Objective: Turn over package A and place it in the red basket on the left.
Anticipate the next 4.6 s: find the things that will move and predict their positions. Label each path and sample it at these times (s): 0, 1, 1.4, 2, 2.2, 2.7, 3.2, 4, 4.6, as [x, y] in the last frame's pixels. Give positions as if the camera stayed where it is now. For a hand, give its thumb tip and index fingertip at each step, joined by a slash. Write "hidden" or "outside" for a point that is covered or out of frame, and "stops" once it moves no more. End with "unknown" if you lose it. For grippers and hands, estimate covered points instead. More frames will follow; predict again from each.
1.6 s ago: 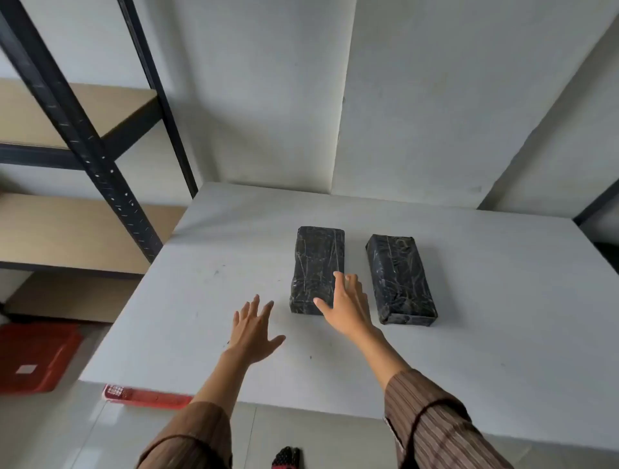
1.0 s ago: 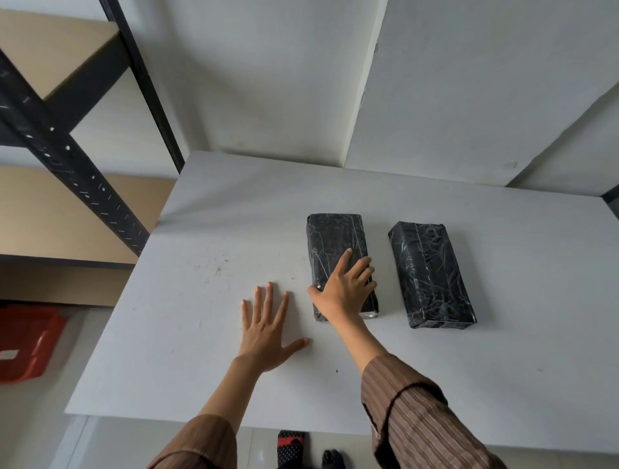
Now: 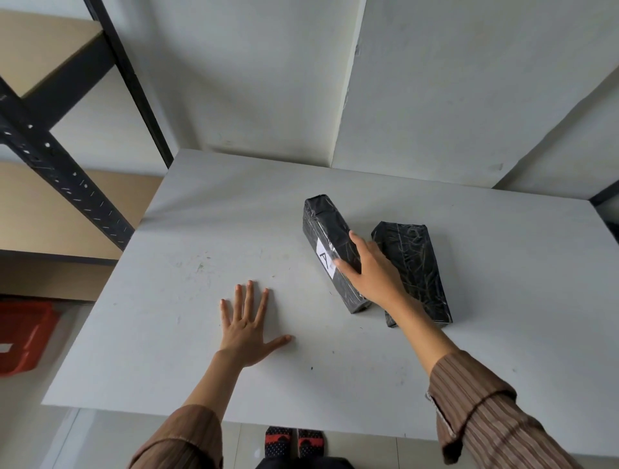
black wrapped package labeled A: [337, 251] [325, 258] [309, 257] [314, 258] [311, 257] [307, 261] [303, 273] [218, 467] outside
left hand: [293, 338]/[262, 288] [291, 337]/[263, 286] [291, 336]/[262, 290] [288, 290]/[256, 247] [298, 294]/[266, 247] [292, 301]/[260, 252] [274, 299]/[253, 259] outside/[132, 458] outside
right hand: [340, 261]/[351, 232] [306, 276]/[354, 251] [314, 283]/[329, 227] [335, 266]/[372, 247] [337, 271]/[361, 272] [345, 270]/[348, 272] [338, 281]/[347, 279] [289, 441]/[299, 423] outside

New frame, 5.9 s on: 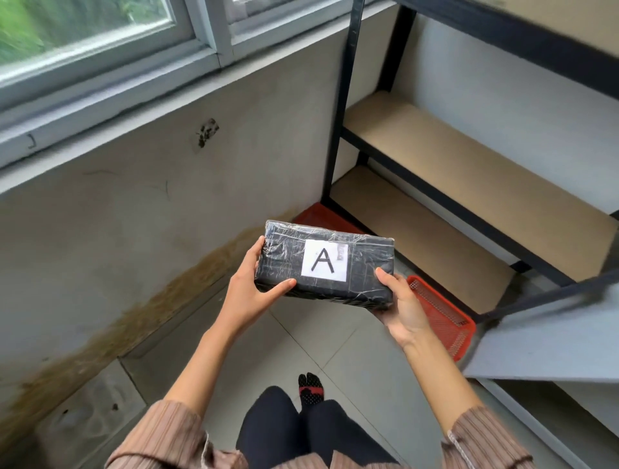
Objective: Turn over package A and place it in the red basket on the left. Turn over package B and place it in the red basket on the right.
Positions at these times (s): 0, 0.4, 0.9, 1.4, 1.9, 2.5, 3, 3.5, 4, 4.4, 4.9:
black wrapped package labeled A: [326, 264] [315, 215] [315, 227] [326, 236] [327, 231] [327, 232] [326, 231] [326, 231] [326, 231] [326, 231] hidden
left hand: [295, 279]/[267, 231] [283, 216]/[273, 179] [287, 227]/[287, 209] [296, 248]/[297, 234] [296, 253]/[299, 239] [296, 254]/[298, 240] [306, 234]/[307, 221] [328, 209]/[335, 196] [405, 272]/[421, 259] [579, 440]/[600, 418] outside
right hand: [374, 274]/[372, 267] [342, 229]/[353, 231] [330, 235]/[340, 244] [337, 243]/[342, 247] [337, 236]/[342, 239] [341, 238]/[343, 242] [341, 238]/[343, 238] [359, 236]/[361, 234] [438, 319]/[442, 312] outside outside

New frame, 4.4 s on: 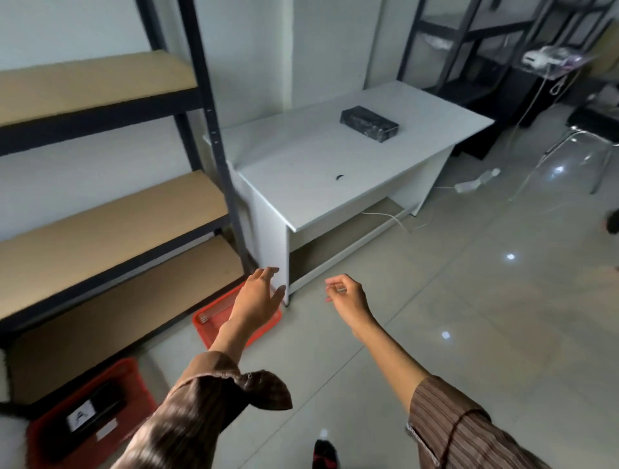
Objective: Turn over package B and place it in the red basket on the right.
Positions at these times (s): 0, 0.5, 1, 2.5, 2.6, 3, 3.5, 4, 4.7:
left hand: [288, 286]/[281, 267] [373, 223]/[365, 210] [378, 166]/[372, 158] [389, 148]/[359, 148] [389, 144]/[360, 148] [385, 151]/[359, 148] [385, 150]/[360, 148] [382, 156]/[360, 148] [389, 145]/[361, 148]
right hand: [332, 287]/[327, 283] [411, 228]/[406, 225] [408, 169]/[405, 169] [378, 141]/[373, 125] [379, 140]/[372, 126] [386, 117]/[378, 114] [385, 120]/[382, 122] [373, 135]/[383, 125] [393, 139]/[370, 121]

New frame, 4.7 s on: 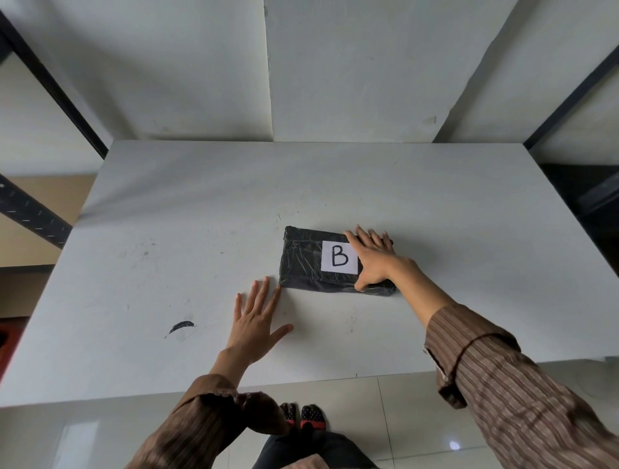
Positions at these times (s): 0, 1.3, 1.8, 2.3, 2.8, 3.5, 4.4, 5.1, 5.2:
black wrapped package labeled B: [337, 260] [328, 265] [308, 289] [274, 383] outside outside outside [68, 360] [83, 354]
left hand: [296, 327]/[277, 281] [302, 316]/[282, 261] [273, 317]/[258, 271] [232, 386]/[195, 343] outside outside outside [71, 370]/[55, 346] [84, 363]/[70, 340]
right hand: [361, 290]/[348, 229] [365, 268]/[369, 270] [355, 285]/[361, 283] [334, 354]/[339, 349] outside outside outside [111, 349]/[132, 341] [124, 343]/[143, 335]

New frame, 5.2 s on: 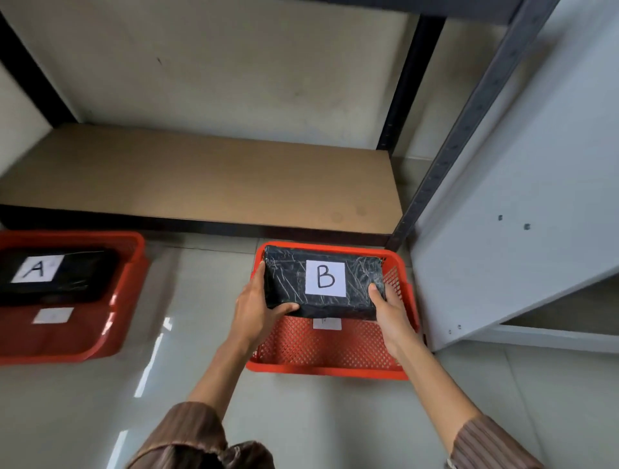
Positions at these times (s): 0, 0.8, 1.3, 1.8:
left hand: [301, 308]/[268, 262] [288, 306]/[269, 268] [295, 312]/[263, 269] [290, 296]/[262, 260]
right hand: [368, 282]/[376, 279] [331, 307]/[365, 284] [326, 301]/[362, 279] [330, 303]/[364, 276]

